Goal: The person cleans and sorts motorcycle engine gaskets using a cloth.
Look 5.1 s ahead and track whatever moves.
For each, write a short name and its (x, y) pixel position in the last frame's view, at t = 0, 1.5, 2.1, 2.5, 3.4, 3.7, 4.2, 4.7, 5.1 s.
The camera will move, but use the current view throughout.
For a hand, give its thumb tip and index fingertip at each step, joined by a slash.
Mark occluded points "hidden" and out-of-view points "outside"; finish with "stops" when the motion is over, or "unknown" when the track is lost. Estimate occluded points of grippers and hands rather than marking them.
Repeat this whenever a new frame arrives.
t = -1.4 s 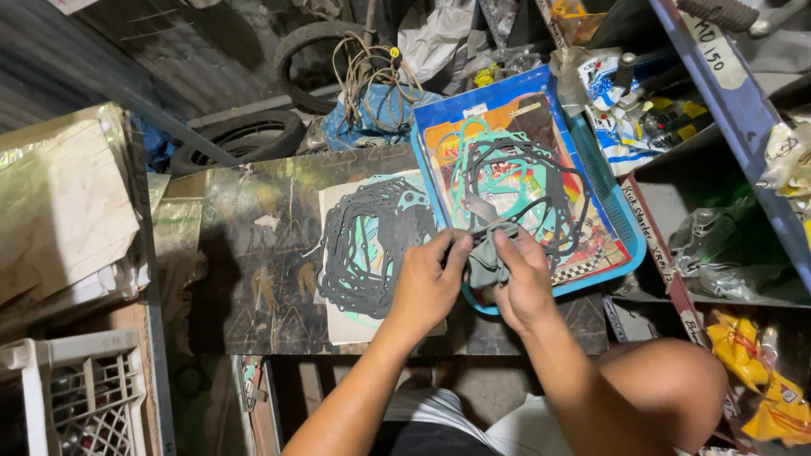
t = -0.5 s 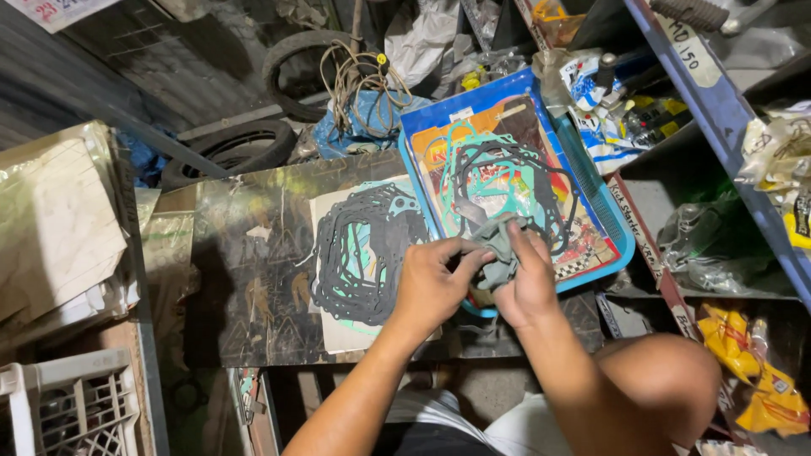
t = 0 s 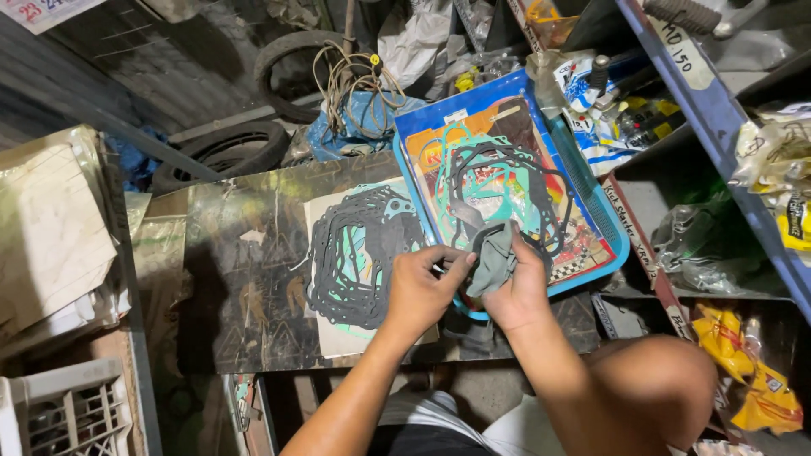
grey-green cloth: (493, 257) (504, 247) (505, 235) (483, 257) (465, 244) (463, 253) (481, 232) (479, 241) (488, 234)
large black engine gasket: (482, 241) (505, 213) (511, 231) (488, 234) (481, 254) (483, 267) (492, 268) (497, 266) (500, 265)
left hand: (471, 258)/(466, 259) (455, 253)/(452, 250) (460, 269)/(455, 264) (468, 251)/(463, 250) (455, 262)/(457, 245) (455, 266)/(459, 246) (464, 265)/(461, 257) (464, 269)/(458, 257) (471, 264)/(470, 256)
right hand: (516, 227)/(500, 224) (541, 212)/(523, 203) (534, 215)/(519, 204) (497, 234)/(487, 226) (488, 237)/(489, 214) (481, 240)/(470, 235) (503, 224)/(497, 218) (509, 225)/(498, 222) (510, 226)/(501, 220)

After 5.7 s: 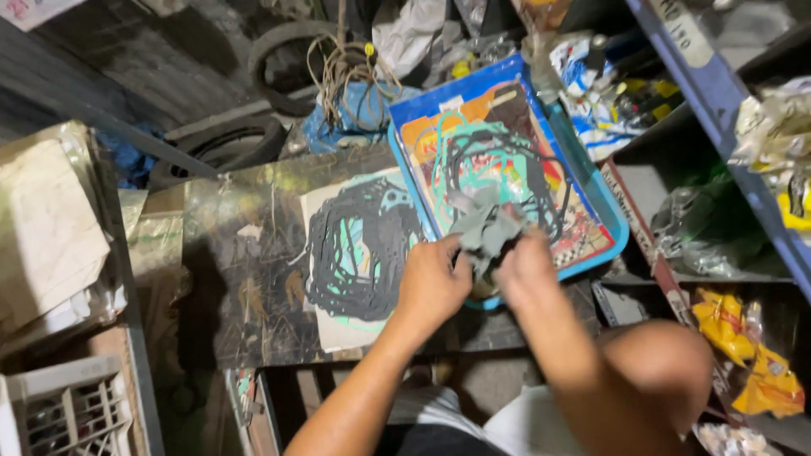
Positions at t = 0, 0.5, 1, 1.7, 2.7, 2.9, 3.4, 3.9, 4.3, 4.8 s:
grey-green cloth: (487, 228) (488, 234) (512, 218) (506, 232) (491, 231) (496, 226) (534, 214) (490, 231) (474, 255) (476, 240)
large black engine gasket: (488, 260) (492, 234) (497, 202) (476, 190) (448, 189) (444, 178) (402, 194) (402, 182) (446, 182) (449, 170)
left hand: (462, 259)/(469, 241) (448, 225)/(454, 244) (441, 212)/(457, 209) (485, 247)/(473, 249) (494, 254)/(486, 251) (481, 240)/(480, 248) (452, 243)/(452, 254) (445, 247)/(443, 248) (431, 225)/(434, 237) (455, 242)/(447, 233)
right hand: (505, 210)/(491, 206) (520, 213)/(497, 208) (553, 213)/(531, 194) (513, 220)/(505, 215) (524, 220)/(515, 214) (517, 220)/(513, 205) (577, 202)/(565, 196) (511, 216)/(496, 209) (477, 239)/(471, 237) (470, 247)/(464, 232)

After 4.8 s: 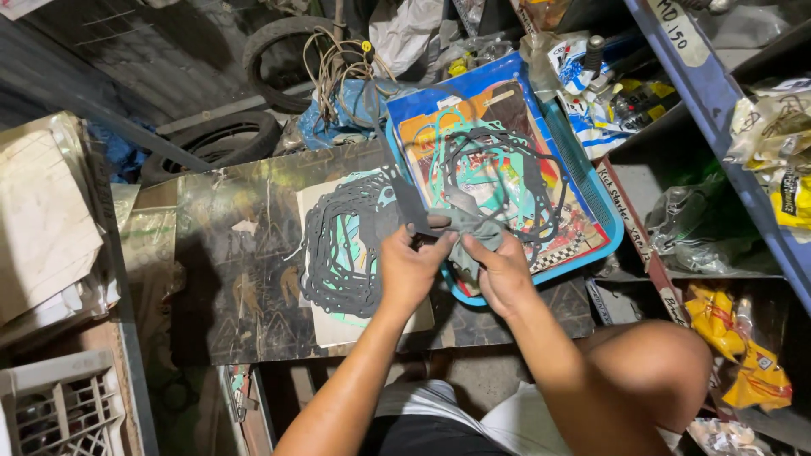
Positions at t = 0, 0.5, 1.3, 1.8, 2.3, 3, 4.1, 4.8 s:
grey-green cloth: (473, 234) (474, 222) (474, 236) (525, 214) (482, 224) (464, 226) (515, 239) (538, 240)
large black engine gasket: (446, 165) (450, 143) (438, 159) (415, 157) (472, 169) (463, 192) (473, 203) (497, 188)
left hand: (452, 237)/(444, 228) (451, 243)/(445, 231) (448, 239)/(442, 230) (426, 229)/(420, 217) (436, 234)/(427, 231) (455, 236)/(449, 227) (440, 254)/(441, 240) (412, 217)/(408, 200)
right hand: (467, 242)/(461, 226) (499, 218)/(490, 213) (479, 233)/(472, 227) (552, 202)/(543, 198) (514, 217)/(503, 200) (475, 234)/(469, 228) (544, 204)/(523, 204) (566, 224)/(564, 217)

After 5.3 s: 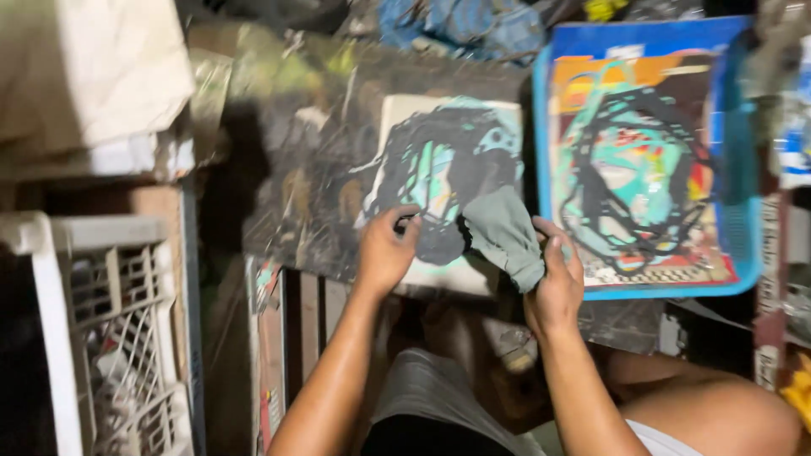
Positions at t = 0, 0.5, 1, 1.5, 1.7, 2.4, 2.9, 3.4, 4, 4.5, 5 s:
grey-green cloth: (506, 234) (472, 240) (471, 252) (483, 257) (490, 259) (500, 258) (539, 272) (508, 279) (528, 265) (541, 235) (537, 226)
large black engine gasket: (446, 184) (446, 184) (436, 179) (443, 182) (442, 186) (509, 209) (561, 238) (561, 240) (503, 272) (505, 254) (519, 250)
left hand: (417, 219)/(414, 209) (439, 243)/(431, 224) (447, 244)/(440, 233) (445, 243)/(433, 233) (445, 241)/(432, 236) (479, 231)/(482, 226) (499, 227)/(498, 222) (500, 250)/(494, 250) (475, 259)/(469, 258) (504, 242)/(499, 240) (512, 231)/(507, 241)
right hand: (557, 235)/(536, 220) (514, 233)/(493, 225) (513, 243)/(493, 240) (533, 248)/(510, 244) (545, 252)/(520, 246) (535, 250)/(511, 225) (580, 263)/(548, 237) (516, 270)/(519, 253) (563, 249)/(567, 228) (573, 218)/(553, 207) (534, 217)/(529, 203)

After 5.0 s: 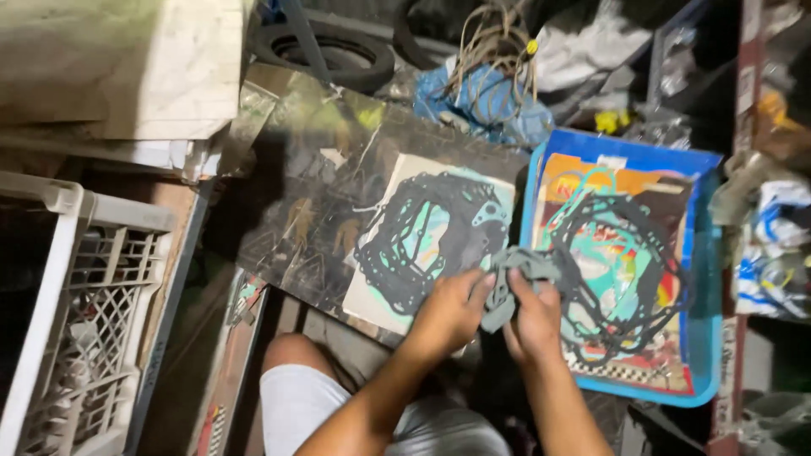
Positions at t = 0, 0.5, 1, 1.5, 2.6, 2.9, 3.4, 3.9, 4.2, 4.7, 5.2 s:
grey-green cloth: (516, 281) (493, 249) (485, 259) (493, 253) (474, 250) (468, 229) (485, 225) (483, 233) (468, 226) (468, 254) (583, 263)
large black engine gasket: (494, 298) (486, 274) (494, 275) (478, 277) (446, 274) (457, 260) (437, 258) (429, 263) (422, 252) (427, 250) (429, 232)
left hand: (492, 277)/(486, 286) (464, 241)/(461, 250) (458, 243)/(455, 252) (457, 255)/(448, 261) (415, 244)/(425, 237) (427, 224)/(427, 226) (438, 214)/(436, 217) (434, 223)/(441, 221) (428, 215)/(436, 217) (423, 196)/(423, 199) (428, 200)/(442, 194)
right hand: (515, 272)/(513, 260) (480, 248)/(483, 235) (473, 259)/(470, 256) (476, 255)/(472, 256) (451, 249)/(456, 249) (453, 227)/(467, 211) (487, 222)/(474, 218) (500, 218)/(479, 208) (445, 246)/(458, 221) (493, 247)/(478, 235) (644, 284)/(638, 244)

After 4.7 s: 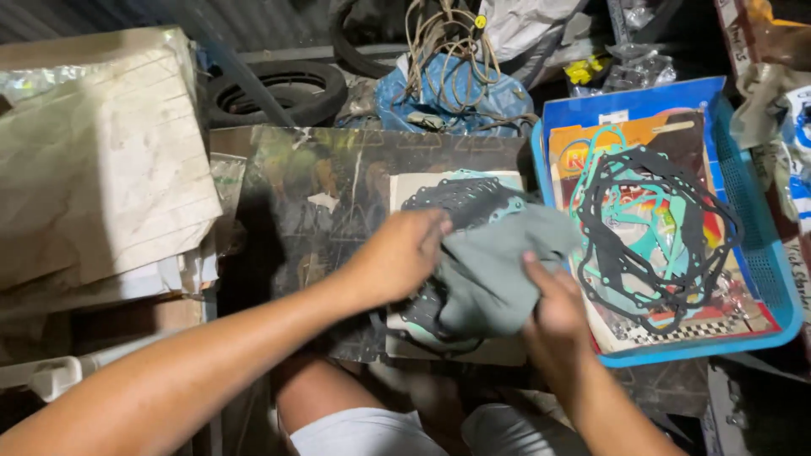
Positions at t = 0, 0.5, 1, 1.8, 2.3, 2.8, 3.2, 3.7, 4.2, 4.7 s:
grey-green cloth: (504, 269) (628, 240) (539, 253) (536, 246) (566, 230) (530, 264) (555, 254) (539, 259) (554, 290) (602, 303)
large black engine gasket: (463, 281) (460, 263) (453, 277) (444, 280) (444, 274) (458, 282) (455, 273) (457, 259) (485, 253) (547, 174)
left hand: (443, 229)/(441, 231) (448, 231)/(458, 218) (465, 255)/(463, 249) (472, 236)/(458, 244) (468, 220)/(459, 234) (479, 259)/(471, 264) (462, 219)/(460, 243) (447, 194)/(453, 222) (469, 259)/(472, 253) (486, 280)/(535, 265)
right hand: (530, 255)/(507, 244) (705, 244)/(681, 203) (593, 244)/(557, 241) (548, 232)/(547, 228) (568, 223)/(572, 210) (515, 269)/(512, 248) (551, 250)/(554, 235) (543, 253)/(548, 237) (597, 263)/(562, 249) (598, 284)/(589, 278)

